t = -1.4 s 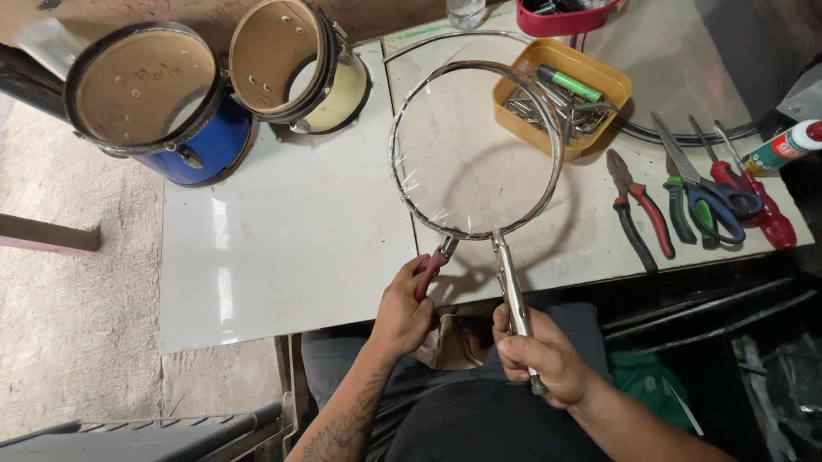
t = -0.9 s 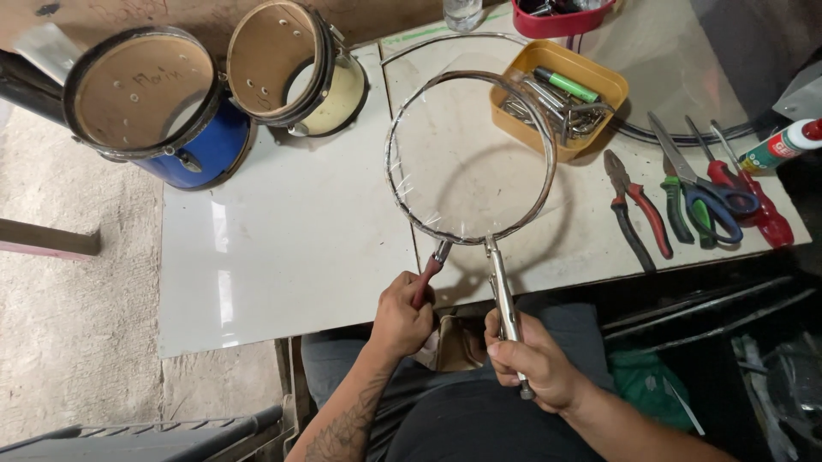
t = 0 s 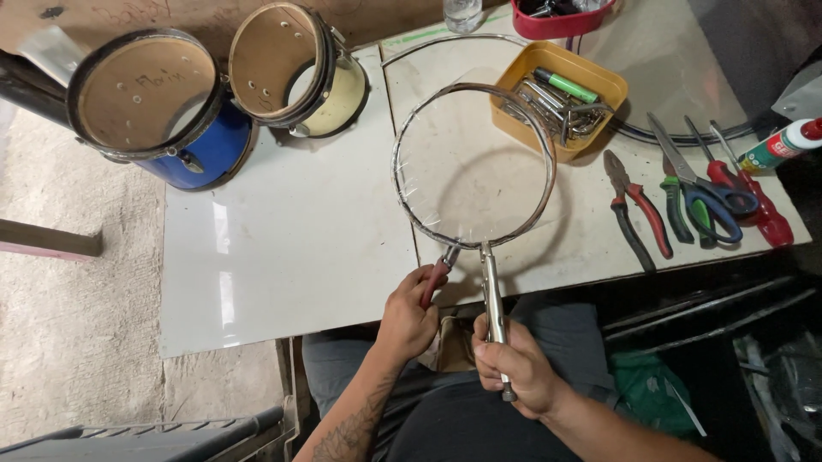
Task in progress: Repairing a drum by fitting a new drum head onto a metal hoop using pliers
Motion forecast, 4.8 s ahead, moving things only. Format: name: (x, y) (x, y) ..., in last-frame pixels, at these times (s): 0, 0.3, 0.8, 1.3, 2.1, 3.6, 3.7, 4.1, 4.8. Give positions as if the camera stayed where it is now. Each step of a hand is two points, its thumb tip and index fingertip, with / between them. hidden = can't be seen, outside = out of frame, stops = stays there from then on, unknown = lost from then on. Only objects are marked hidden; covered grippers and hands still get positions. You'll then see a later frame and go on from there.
red-handled pliers: (438, 273) (442, 277) (439, 282) (428, 280) (419, 281) (436, 284) stops
left hand: (427, 308)/(446, 268) (429, 310)/(453, 271) (438, 317)/(448, 275) (419, 322)/(432, 322) (412, 317)/(431, 283) (427, 319)/(446, 282) (428, 319)/(447, 284) (428, 316)/(445, 294) (432, 330)/(450, 299)
right hand: (476, 349)/(478, 337) (473, 351)/(475, 341) (470, 354)/(479, 347) (477, 355)/(488, 342) (479, 362)/(490, 355) stops

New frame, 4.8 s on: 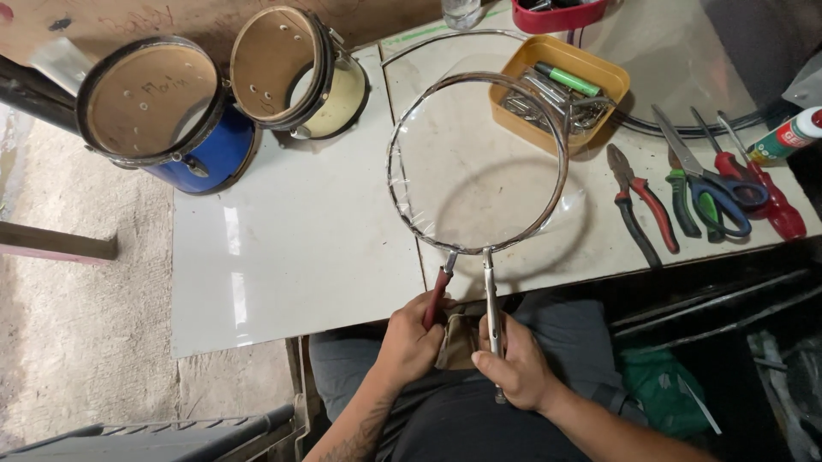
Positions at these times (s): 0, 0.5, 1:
metal hoop with clear drum head: (478, 162) (479, 162) (461, 174)
left hand: (435, 328)/(453, 297) (434, 321)/(447, 316) (437, 315)/(454, 280)

